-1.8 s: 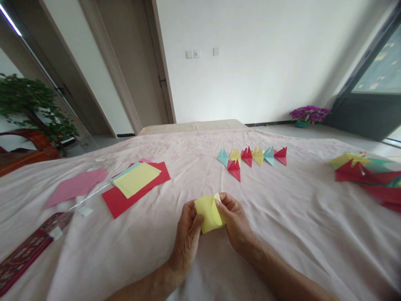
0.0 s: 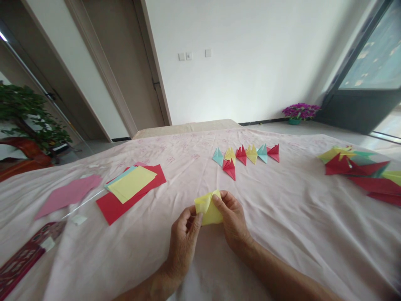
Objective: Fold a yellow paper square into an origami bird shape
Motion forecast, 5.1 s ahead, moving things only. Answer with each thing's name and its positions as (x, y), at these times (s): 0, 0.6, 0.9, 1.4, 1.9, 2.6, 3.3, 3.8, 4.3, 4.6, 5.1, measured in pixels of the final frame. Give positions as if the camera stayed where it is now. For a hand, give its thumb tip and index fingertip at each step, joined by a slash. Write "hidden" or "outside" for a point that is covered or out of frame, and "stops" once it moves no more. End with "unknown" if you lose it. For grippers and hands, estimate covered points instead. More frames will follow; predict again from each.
yellow origami paper square: (209, 208) (202, 204) (194, 196) (198, 198) (199, 197) (198, 196) (196, 200) (199, 198) (207, 207) (201, 203) (203, 207)
left hand: (202, 214)/(203, 207) (198, 207)/(199, 206) (187, 199)/(189, 196) (195, 206)/(197, 208) (200, 209)/(199, 210) (200, 210)/(197, 208) (205, 209)/(199, 200) (196, 207)/(197, 203) (197, 209)/(198, 209) (195, 207)/(196, 203) (200, 209)/(201, 200)
right hand: (215, 195)/(216, 201) (207, 204)/(207, 198) (202, 229)/(208, 189) (206, 211)/(205, 205) (205, 206)/(212, 184) (206, 207)/(211, 185) (208, 206)/(210, 187) (207, 205)/(209, 187) (203, 207)/(209, 190) (203, 208)/(211, 195) (203, 209)/(209, 194)

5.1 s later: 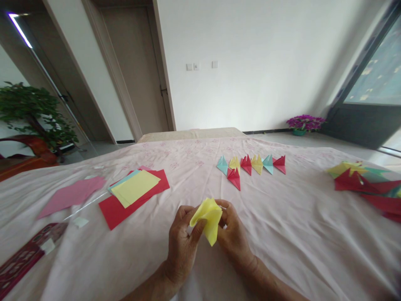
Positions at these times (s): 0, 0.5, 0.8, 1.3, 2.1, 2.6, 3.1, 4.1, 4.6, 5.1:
yellow origami paper square: (209, 217) (205, 217) (209, 222) (208, 214) (206, 213) (209, 208) (210, 208) (204, 206) (202, 211) (206, 212)
left hand: (205, 220)/(206, 210) (199, 215)/(200, 215) (204, 219)/(206, 208) (206, 221)/(204, 218) (203, 216)/(194, 206) (202, 220)/(188, 205) (201, 219)/(200, 216) (197, 211)/(196, 214) (203, 218)/(201, 219) (204, 219)/(203, 219)
right hand: (208, 220)/(214, 204) (208, 223)/(214, 218) (211, 225)/(214, 229) (210, 223)/(215, 223) (204, 231)/(205, 209) (211, 219)/(209, 212) (209, 218)/(210, 212) (211, 221)/(212, 219) (210, 228)/(203, 222) (214, 220)/(211, 229)

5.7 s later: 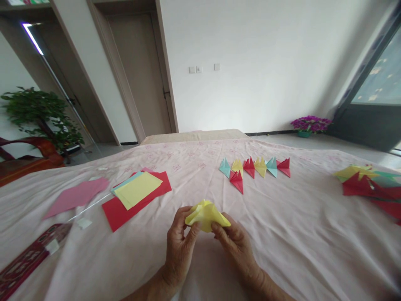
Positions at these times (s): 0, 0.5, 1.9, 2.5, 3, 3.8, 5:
left hand: (199, 221)/(197, 212) (203, 225)/(198, 215) (213, 226)/(207, 220) (206, 223)/(203, 220) (213, 230)/(207, 220) (202, 226)/(200, 210) (197, 225)/(206, 216)
right hand: (213, 223)/(212, 231) (209, 225)/(208, 227) (211, 218)/(213, 225) (207, 220)/(209, 225) (208, 222)/(208, 218) (208, 229)/(204, 224) (224, 210)/(221, 216)

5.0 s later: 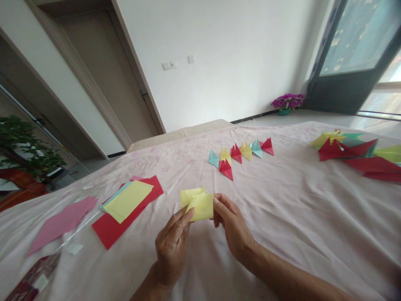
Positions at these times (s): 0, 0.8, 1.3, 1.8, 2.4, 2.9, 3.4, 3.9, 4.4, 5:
yellow origami paper square: (198, 205) (199, 206) (201, 206) (201, 204) (199, 215) (197, 216) (195, 213) (195, 202) (199, 224) (195, 213)
left hand: (188, 222)/(193, 210) (191, 223)/(195, 211) (192, 222)/(191, 207) (195, 220)/(185, 202) (190, 209)/(192, 200) (176, 203)/(176, 198) (175, 202)/(173, 198) (188, 212)/(187, 201) (182, 227)/(189, 226) (181, 224)/(182, 224)
right hand: (210, 201)/(209, 208) (208, 205)/(212, 206) (211, 203)/(216, 205) (212, 199)/(209, 203) (218, 194)/(216, 202) (216, 196)/(217, 203) (217, 196)/(218, 202) (218, 195)/(220, 197) (224, 224)/(213, 222) (215, 217)/(220, 225)

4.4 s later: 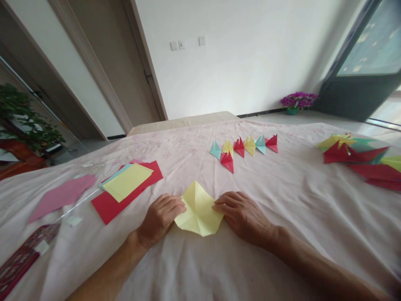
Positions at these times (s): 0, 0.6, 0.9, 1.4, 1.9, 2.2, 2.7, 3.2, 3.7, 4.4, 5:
yellow origami paper square: (198, 211) (194, 200) (194, 199) (196, 198) (197, 195) (197, 196) (196, 196) (197, 196) (194, 194) (195, 195) (196, 197)
left hand: (181, 211)/(187, 211) (179, 208)/(181, 208) (179, 206)/(176, 207) (184, 215)/(198, 209) (197, 221)/(207, 210) (199, 220)/(206, 209) (200, 220)/(207, 211) (197, 220)/(207, 212) (177, 194)/(177, 190) (175, 203)/(179, 201) (162, 201)/(169, 193)
right hand: (223, 213)/(211, 210) (213, 206)/(218, 213) (214, 203)/(212, 201) (219, 206)/(212, 193) (221, 204)/(213, 192) (219, 204)/(213, 191) (221, 212)/(214, 217) (230, 210)/(221, 218) (211, 212)/(195, 208) (209, 212)/(193, 206) (218, 209)/(215, 196)

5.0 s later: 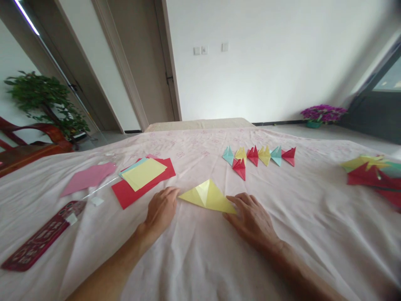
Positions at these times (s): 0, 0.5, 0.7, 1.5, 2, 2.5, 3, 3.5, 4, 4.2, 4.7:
yellow origami paper square: (207, 197) (208, 202) (207, 209) (213, 298) (205, 290) (209, 217) (210, 200) (215, 207) (217, 208) (219, 210) (221, 216)
left hand: (175, 196)/(182, 190) (191, 203)/(191, 204) (188, 210)/(186, 213) (181, 258)/(203, 230) (195, 286)/(211, 252) (206, 203)/(215, 206) (200, 196)/(210, 195) (207, 205)/(212, 195) (207, 205)/(206, 190) (204, 210)/(190, 180) (202, 221)/(213, 224)
right hand: (228, 213)/(226, 200) (234, 222)/(227, 223) (236, 230)/(224, 225) outside outside (217, 234)/(198, 224) (216, 213)/(208, 205) (217, 226)/(212, 215) (217, 228)/(214, 218) (220, 226)/(220, 221) (229, 208)/(221, 203)

